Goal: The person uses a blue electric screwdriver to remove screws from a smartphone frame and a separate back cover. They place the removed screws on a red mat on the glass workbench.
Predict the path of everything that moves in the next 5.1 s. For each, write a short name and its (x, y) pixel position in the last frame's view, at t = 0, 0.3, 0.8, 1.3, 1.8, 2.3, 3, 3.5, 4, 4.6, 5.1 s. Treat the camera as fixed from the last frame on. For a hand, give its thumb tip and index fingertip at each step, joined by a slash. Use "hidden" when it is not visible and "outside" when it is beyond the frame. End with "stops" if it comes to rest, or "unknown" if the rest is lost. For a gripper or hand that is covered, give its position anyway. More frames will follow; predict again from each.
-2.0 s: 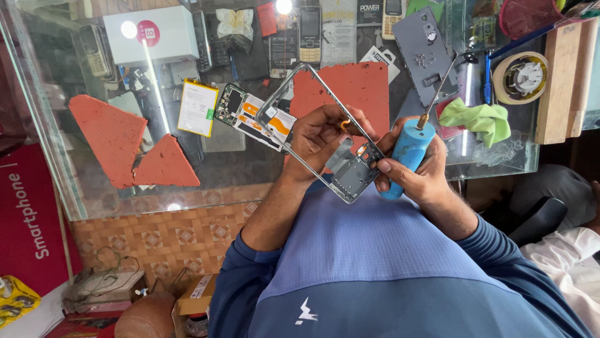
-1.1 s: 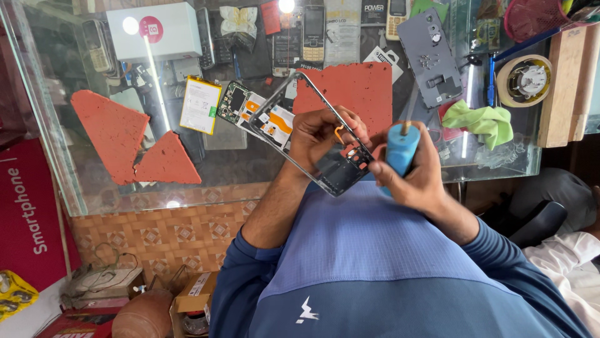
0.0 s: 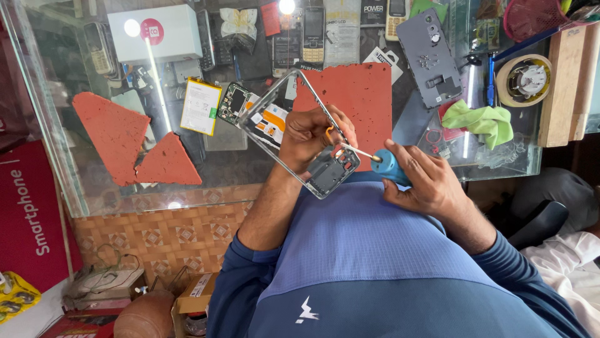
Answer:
blue electric screwdriver: (390, 167) (393, 166) (397, 162) (394, 164) (394, 163) (392, 163) (391, 165) (401, 178) (407, 162) (400, 155) (404, 154)
silver smartphone frame: (300, 133) (301, 132) (304, 135) (308, 146) (309, 148) (311, 148) (318, 154) (316, 151) (324, 150) (324, 159) (326, 146)
left hand: (341, 141)/(345, 130) (344, 140)/(344, 131) (341, 140)/(346, 130) (345, 144)/(345, 133) (347, 142)/(347, 134) (349, 141)/(347, 128) (353, 141)/(353, 134) (354, 143)/(351, 135) (360, 151)/(360, 140) (358, 145)/(359, 143) (358, 141)/(358, 129)
right hand: (385, 178)/(392, 138) (393, 177)/(395, 138) (393, 172)/(402, 134) (389, 173)/(397, 135) (387, 173)/(397, 134) (387, 173)/(395, 134) (388, 177)/(392, 137) (408, 199)/(385, 158) (409, 183)/(398, 144) (377, 165)/(383, 132) (380, 163)/(387, 130)

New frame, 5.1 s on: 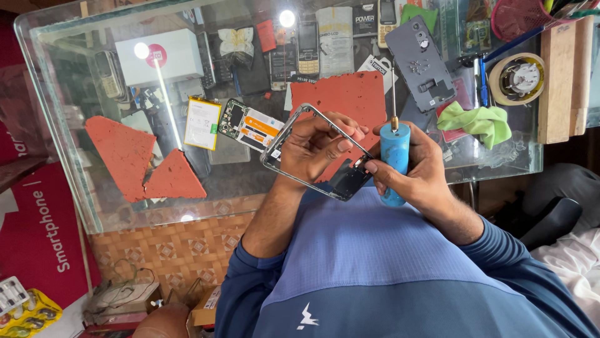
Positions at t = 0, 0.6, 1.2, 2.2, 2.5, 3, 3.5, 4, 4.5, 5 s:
blue electric screwdriver: (395, 157) (410, 163) (408, 158) (414, 153) (405, 153) (385, 167) (385, 156) stops
silver smartphone frame: (318, 153) (316, 168) (318, 165) (315, 155) (322, 153) (320, 162) (308, 145) stops
left hand: (348, 146)/(347, 135) (344, 152)/(346, 146) (350, 151)/(357, 150) (345, 152)/(355, 154) (347, 148)/(357, 140) (334, 142)/(350, 136) (329, 137)/(337, 125) (327, 134)/(335, 128) (332, 136)/(343, 130) (332, 131)/(341, 131)
right hand: (372, 167)/(377, 134) (402, 170)/(408, 135) (405, 167)/(408, 128) (412, 164)/(412, 122) (378, 173)/(393, 138) (365, 182)/(363, 147) (382, 168)/(381, 122) stops

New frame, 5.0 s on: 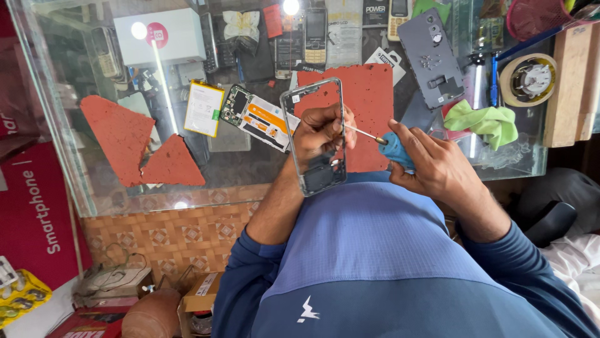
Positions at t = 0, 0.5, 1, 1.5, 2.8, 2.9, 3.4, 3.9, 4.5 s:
silver smartphone frame: (315, 137) (321, 141) (328, 141) (323, 137) (316, 146) stops
left hand: (339, 124)/(349, 124) (341, 124)/(346, 128) (342, 124)/(350, 123) (341, 121)/(345, 107) (333, 110)/(341, 115) (330, 111)/(339, 115) (333, 114)/(338, 120) (334, 115)/(345, 114) (338, 115)/(346, 119)

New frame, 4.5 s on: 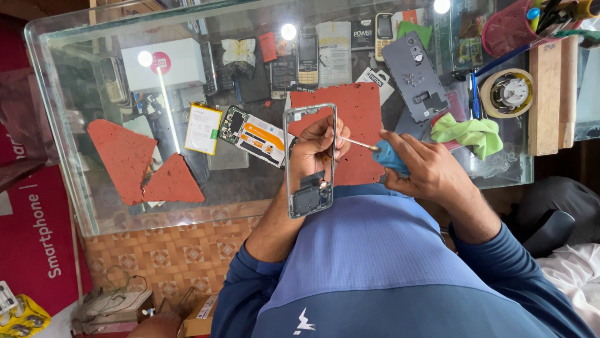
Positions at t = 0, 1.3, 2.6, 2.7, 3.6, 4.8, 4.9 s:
blue electric screwdriver: (389, 157) (386, 157) (399, 154) (398, 157) (406, 145) (381, 140) (380, 140)
silver smartphone frame: (310, 160) (310, 159) (316, 153) (316, 154) (323, 153) (371, 156) (360, 155)
left hand: (329, 129)/(337, 132) (329, 131)/(333, 137) (337, 129)/(348, 114) (337, 131)/(351, 114) (346, 133)/(361, 121) (271, 115)/(327, 94) (282, 137)/(326, 94)
right hand: (392, 167)/(386, 129) (387, 169)/(381, 128) (398, 170)/(399, 124) (395, 174)/(399, 128) (398, 158)/(411, 113) (361, 148)/(372, 123) (364, 146)/(377, 120)

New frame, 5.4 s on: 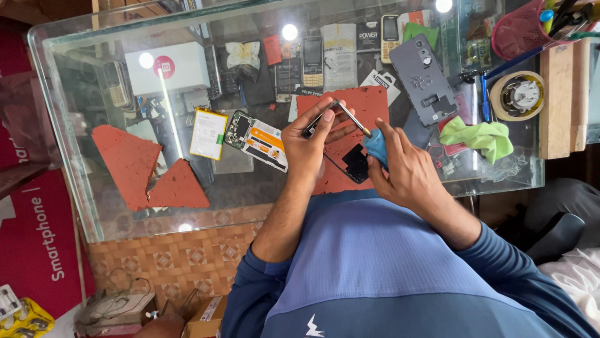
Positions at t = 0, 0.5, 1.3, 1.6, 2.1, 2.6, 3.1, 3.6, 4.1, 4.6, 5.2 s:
blue electric screwdriver: (377, 147) (375, 151) (379, 150) (378, 150) (377, 149) (377, 148) (383, 149) (395, 177) (393, 201) stops
left hand: (329, 113)/(332, 98) (331, 114)/(336, 100) (328, 113)/(333, 99) (332, 114)/(338, 102) (333, 116)/(337, 101) (333, 115)/(335, 104) (313, 106)/(317, 96) (345, 173)/(355, 158) (333, 191)/(323, 191) (340, 188)/(327, 185) (334, 202)/(331, 191)
right hand: (371, 157)/(382, 118) (370, 164)/(381, 125) (376, 162)/(386, 122) (374, 162)/(384, 122) (374, 161)/(384, 122) (372, 161)/(384, 120) (377, 159)/(388, 113) (378, 184)/(380, 171) (370, 203)/(368, 195) (371, 202)/(370, 193) (370, 207)/(371, 201)

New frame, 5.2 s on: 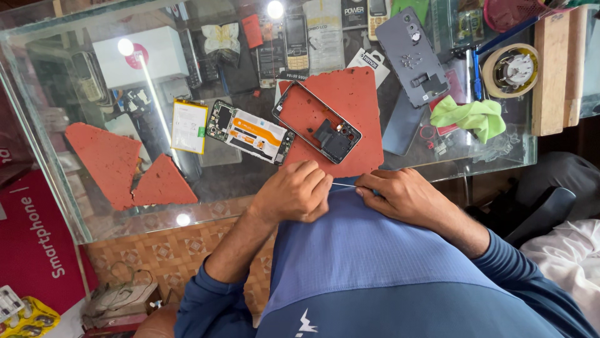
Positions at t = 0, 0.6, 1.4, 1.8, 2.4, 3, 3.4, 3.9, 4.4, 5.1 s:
blue electric screwdriver: (382, 192) (388, 190) (390, 149) (374, 133) (392, 146) (383, 166) stops
silver smartphone frame: (317, 123) (317, 123) (321, 119) (324, 124) (311, 125) (282, 111) (294, 114) stops
left hand: (324, 192)/(320, 181) (307, 174)/(291, 183) (312, 95)/(288, 66) (302, 94)/(297, 88) (341, 171)/(319, 95) (322, 130)/(320, 96) (333, 125)/(335, 104) (341, 128)/(346, 115) (337, 128)/(340, 111) (341, 130)/(346, 113)
right hand: (361, 195)/(362, 188) (359, 195)/(361, 188) (379, 156)/(383, 127) (359, 132)/(369, 116) (366, 141)/(376, 121) (377, 177)/(377, 138) (372, 179)/(381, 133) stops

